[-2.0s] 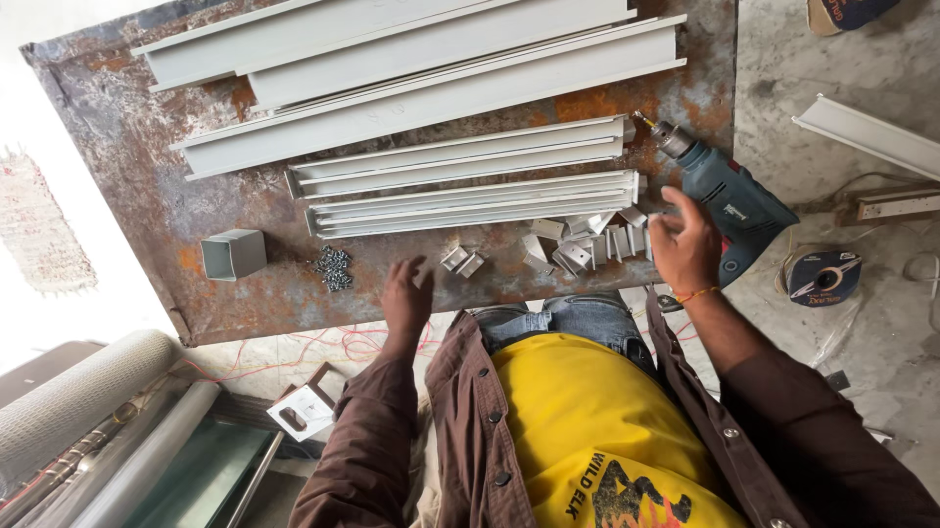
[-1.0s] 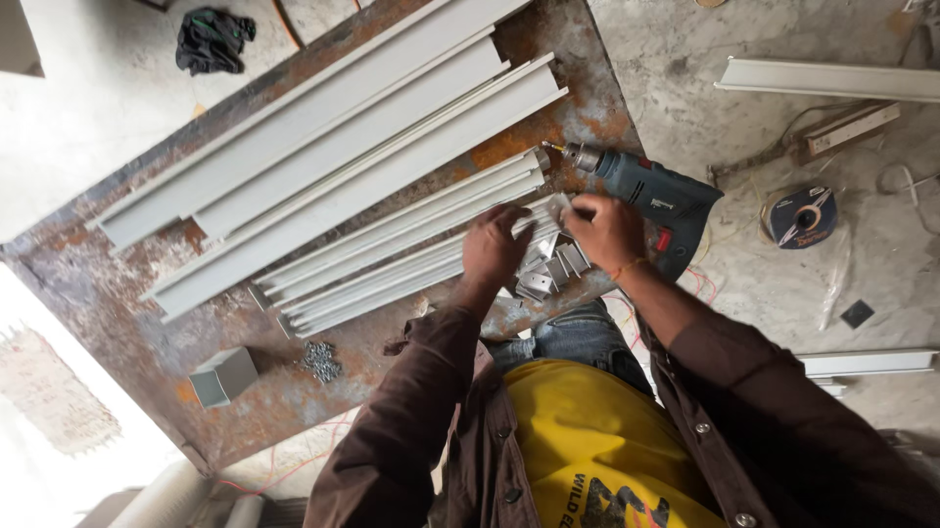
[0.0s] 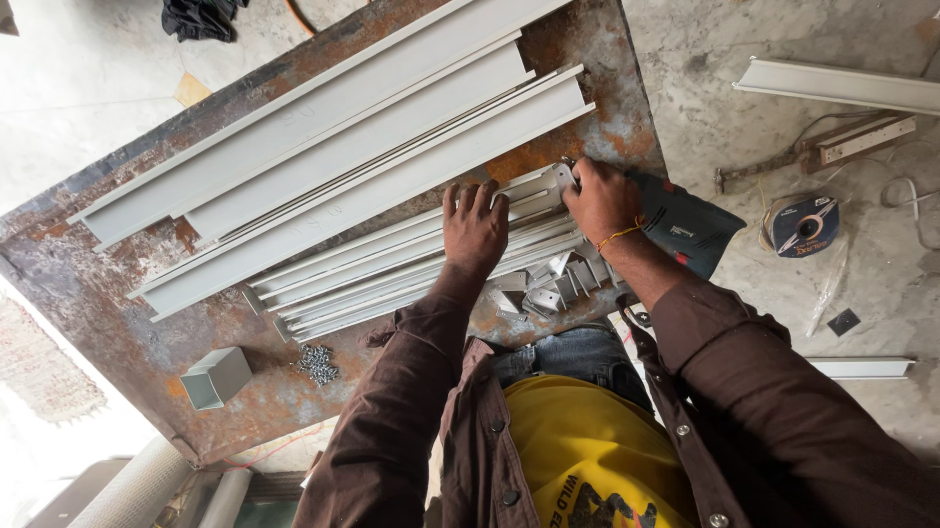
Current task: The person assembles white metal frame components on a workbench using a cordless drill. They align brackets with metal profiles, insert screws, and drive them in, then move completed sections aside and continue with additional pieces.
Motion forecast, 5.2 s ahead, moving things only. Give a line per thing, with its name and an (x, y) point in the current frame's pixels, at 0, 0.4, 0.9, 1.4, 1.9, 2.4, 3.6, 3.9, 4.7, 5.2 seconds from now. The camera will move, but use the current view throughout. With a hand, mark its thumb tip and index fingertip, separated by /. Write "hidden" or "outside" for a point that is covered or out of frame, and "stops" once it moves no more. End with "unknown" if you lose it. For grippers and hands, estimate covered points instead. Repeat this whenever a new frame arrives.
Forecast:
dark teal power drill: (681, 224) (681, 224) (681, 224) (681, 224) (681, 224) (643, 221) (757, 266) (788, 423) (672, 454) (681, 418)
left hand: (499, 209)/(500, 200) (500, 209)/(501, 201) (501, 211)/(503, 202) (503, 209)/(502, 203) (496, 219)/(496, 200) (315, 390)/(269, 399) (262, 397)/(265, 388) (387, 358)/(399, 345) (474, 345)/(486, 346) (497, 301)/(517, 302)
right hand: (570, 184)/(579, 174) (560, 199)/(564, 184) (563, 196)/(566, 180) (570, 197)/(565, 180) (591, 197)/(580, 176) (673, 223)/(686, 195) (823, 291)/(734, 313) (870, 494)/(784, 406) (701, 527)/(712, 440) (700, 492)/(718, 420)

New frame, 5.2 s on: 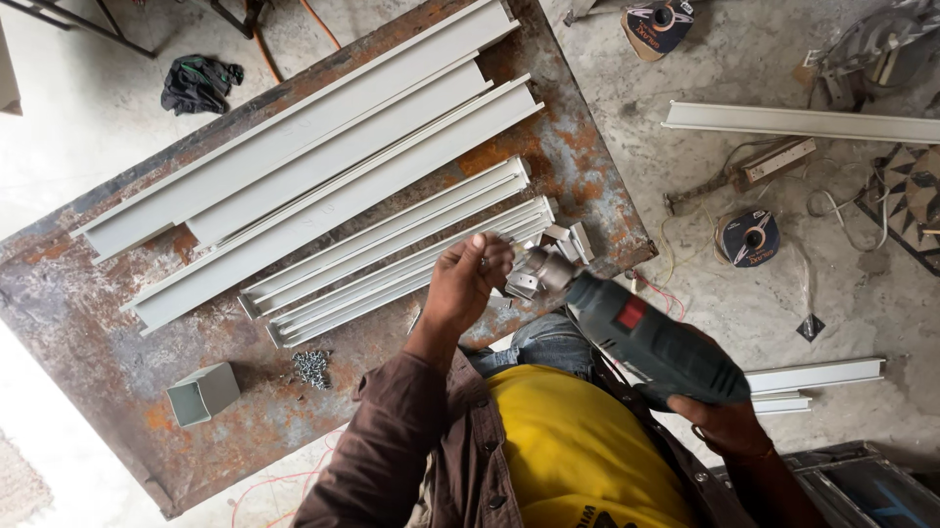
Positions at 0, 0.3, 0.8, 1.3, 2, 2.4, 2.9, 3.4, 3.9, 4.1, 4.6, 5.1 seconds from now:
dark teal power drill: (646, 337) (678, 309) (624, 274) (582, 249) (575, 243) (566, 233) (564, 235) (548, 233) (552, 237) (551, 237) (550, 238) (538, 221)
left hand: (476, 244)/(493, 245) (495, 210)/(487, 206) (506, 231)/(524, 187) (511, 235)/(528, 196) (513, 235)/(531, 199) (514, 235)/(532, 202) (512, 236)/(531, 202) (519, 236)/(535, 202) stops
right hand: (674, 402)/(678, 338) (697, 373)/(703, 328) (645, 330)/(661, 275) (597, 301)/(621, 241) (589, 292)/(610, 231) (583, 279)/(600, 221) (580, 280)/(598, 221) (569, 292)/(575, 215) (579, 294)/(571, 216) (578, 289)/(569, 217) (587, 281)/(569, 219) (573, 249)/(539, 206)

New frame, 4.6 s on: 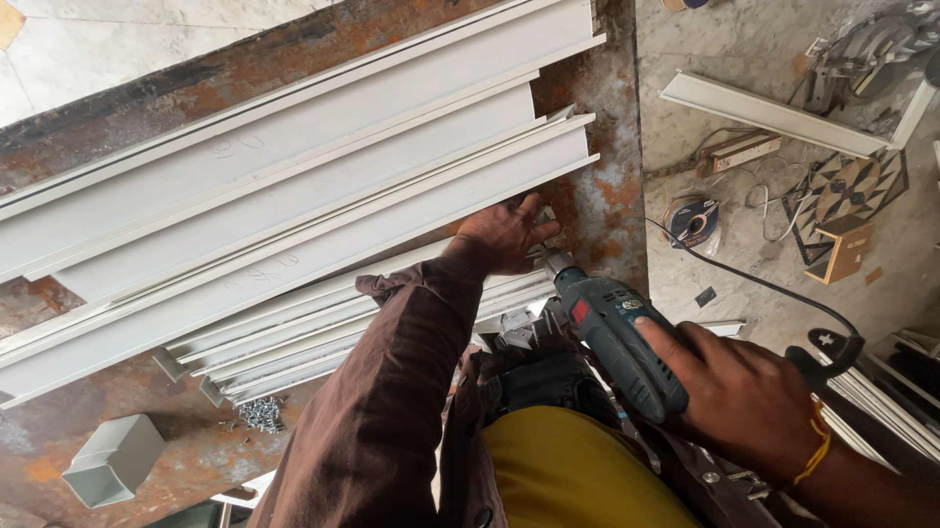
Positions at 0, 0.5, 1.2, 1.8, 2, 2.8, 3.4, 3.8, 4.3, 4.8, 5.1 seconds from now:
dark teal power drill: (614, 337) (614, 336) (694, 354) (689, 434) (700, 445) (692, 456) (712, 423) (690, 363) (667, 332) (663, 325) (651, 328)
left hand: (537, 264)/(557, 225) (539, 264)/(557, 224) (542, 238)/(533, 191) (517, 325)/(524, 312) (518, 323)/(529, 307) (533, 330)/(543, 340) (537, 276)/(517, 259) (543, 264)/(503, 216) (540, 266)/(509, 208) (537, 264)/(513, 204) (531, 253)/(521, 203)
right hand: (657, 401)/(640, 316) (652, 372)/(617, 315) (717, 424)/(736, 333) (714, 505)/(729, 423) (722, 519)/(738, 437) (713, 526)/(727, 443) (719, 490)/(756, 422) (710, 427)/(734, 347) (692, 398)/(710, 314) (687, 389)/(706, 302) (682, 391)/(689, 305)

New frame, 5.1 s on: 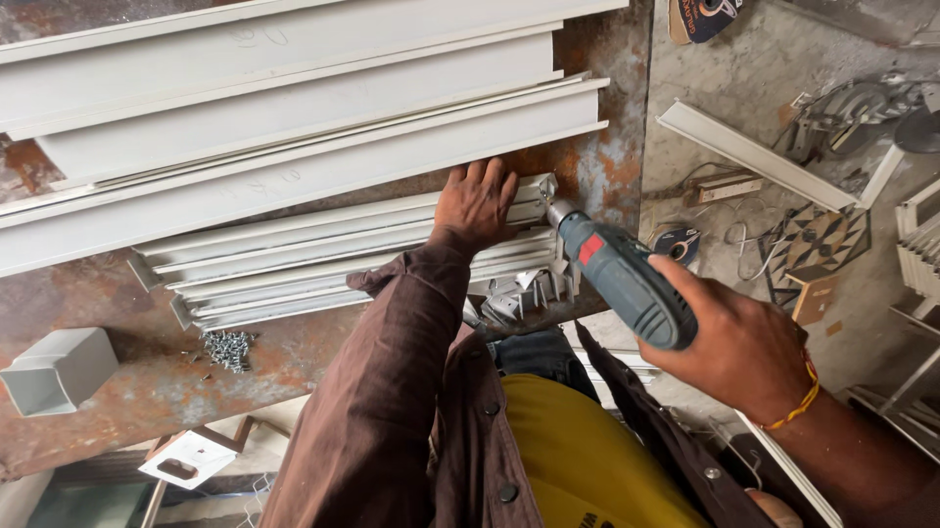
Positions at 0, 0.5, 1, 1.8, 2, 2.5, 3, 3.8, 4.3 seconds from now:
dark teal power drill: (620, 276) (616, 265) (613, 263) (637, 267) (691, 318) (629, 425) (631, 444) (637, 387) (620, 366)
left hand: (515, 220)/(513, 169) (520, 231)/(515, 178) (518, 226)/(518, 181) (517, 211)/(503, 161) (523, 227)/(498, 179) (504, 310)/(508, 310) (519, 310)/(516, 324) (538, 288)/(558, 237) (540, 276)/(559, 236)
right hand: (641, 341)/(658, 254) (643, 329)/(641, 229) (652, 350)/(637, 236) (663, 335)/(674, 236) (698, 386)/(743, 314) (642, 487)/(662, 421) (639, 499)/(664, 437) (634, 444)/(670, 389) (615, 425)/(650, 361)

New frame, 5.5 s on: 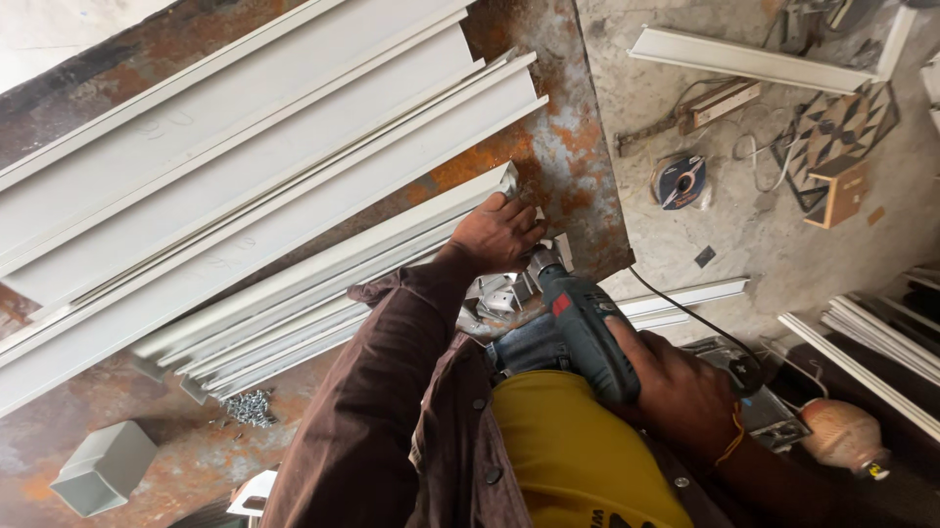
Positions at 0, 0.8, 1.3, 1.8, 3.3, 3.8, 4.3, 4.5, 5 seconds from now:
dark teal power drill: (585, 330) (642, 370) (654, 387) (654, 417) (641, 349) (638, 337) (636, 332) (625, 330) (609, 343)
left hand: (529, 255)/(543, 221) (535, 274)/(548, 209) (489, 281)/(498, 268) (518, 283)/(523, 295) (533, 281)/(509, 235) (531, 279)/(508, 234) (529, 275)/(509, 234) (524, 275)/(512, 241) (525, 278)/(515, 247)
right hand: (609, 399)/(615, 313) (679, 432)/(679, 348) (670, 460)/(698, 383) (676, 484)/(697, 405) (657, 412)/(677, 336) (655, 402)/(671, 322) (654, 395)/(666, 317) (646, 394)/(657, 310) (659, 389)/(637, 333)

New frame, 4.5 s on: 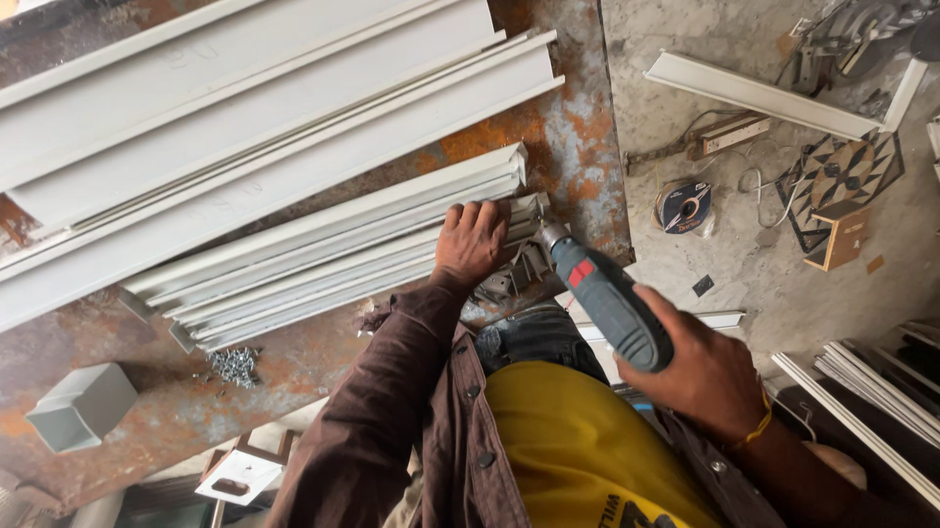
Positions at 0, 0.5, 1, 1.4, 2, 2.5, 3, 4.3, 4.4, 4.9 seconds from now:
dark teal power drill: (605, 299) (589, 313) (586, 311) (581, 305) (620, 314) (646, 318) (629, 278) (641, 307) (644, 315) (613, 367)
left hand: (513, 246)/(504, 210) (513, 250)/(507, 218) (504, 248)/(501, 218) (505, 254)/(500, 217) (510, 253)/(495, 211) (520, 238)/(499, 187) (518, 235)/(493, 184) (503, 237)/(475, 181) (490, 230)/(459, 199) (498, 270)/(499, 256)
right hand: (619, 363)/(638, 281) (633, 362)/(617, 304) (654, 352)/(616, 298) (643, 338)/(601, 290) (646, 382)/(649, 288) (652, 373)/(679, 308) (629, 334)/(663, 274) (640, 357)/(672, 309) (645, 369)/(672, 319) (628, 427)/(647, 363)

